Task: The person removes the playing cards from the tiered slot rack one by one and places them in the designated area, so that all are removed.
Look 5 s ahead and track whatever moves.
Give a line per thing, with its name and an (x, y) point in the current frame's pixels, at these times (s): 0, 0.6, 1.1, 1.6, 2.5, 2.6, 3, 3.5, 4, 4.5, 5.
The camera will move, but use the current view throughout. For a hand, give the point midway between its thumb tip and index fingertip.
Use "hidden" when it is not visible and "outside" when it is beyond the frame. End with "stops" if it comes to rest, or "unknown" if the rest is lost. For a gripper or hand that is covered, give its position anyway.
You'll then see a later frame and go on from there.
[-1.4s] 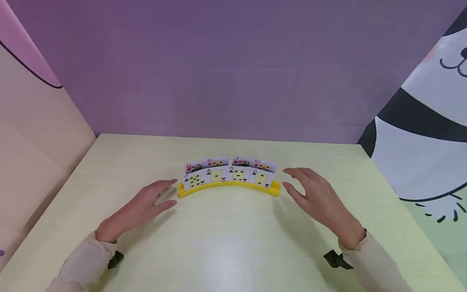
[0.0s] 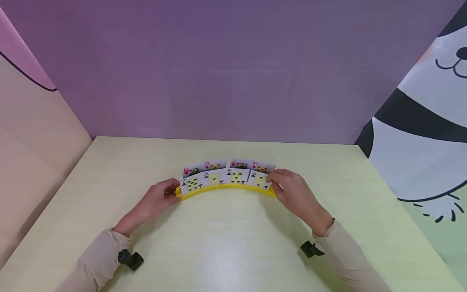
two of spades playing card: (259, 181) (264, 178) (270, 177) (282, 171) (294, 147) (292, 147) (283, 152) (277, 159) stops
right hand: (277, 182) (281, 178) (284, 175) (292, 167) (308, 142) (306, 143) (296, 148) (291, 159) (288, 167) (289, 158) (280, 148)

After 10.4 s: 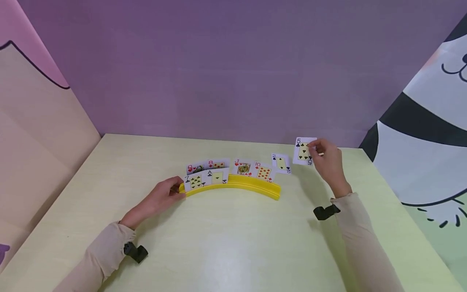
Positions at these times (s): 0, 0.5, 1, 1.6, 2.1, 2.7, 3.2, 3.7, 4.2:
five of clubs playing card: (305, 151) (301, 161) (299, 165) (299, 164) (298, 165) (297, 165) (297, 165) hidden hidden
right hand: (315, 148) (311, 158) (307, 163) (305, 163) (304, 164) (305, 162) (300, 155) (288, 148) (276, 147)

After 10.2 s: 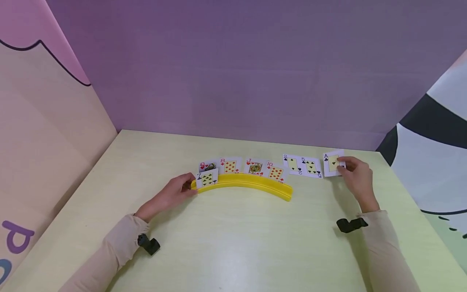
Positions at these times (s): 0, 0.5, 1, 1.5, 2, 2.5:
right hand: (343, 162) (339, 168) (337, 169) (336, 170) (337, 169) (334, 164)

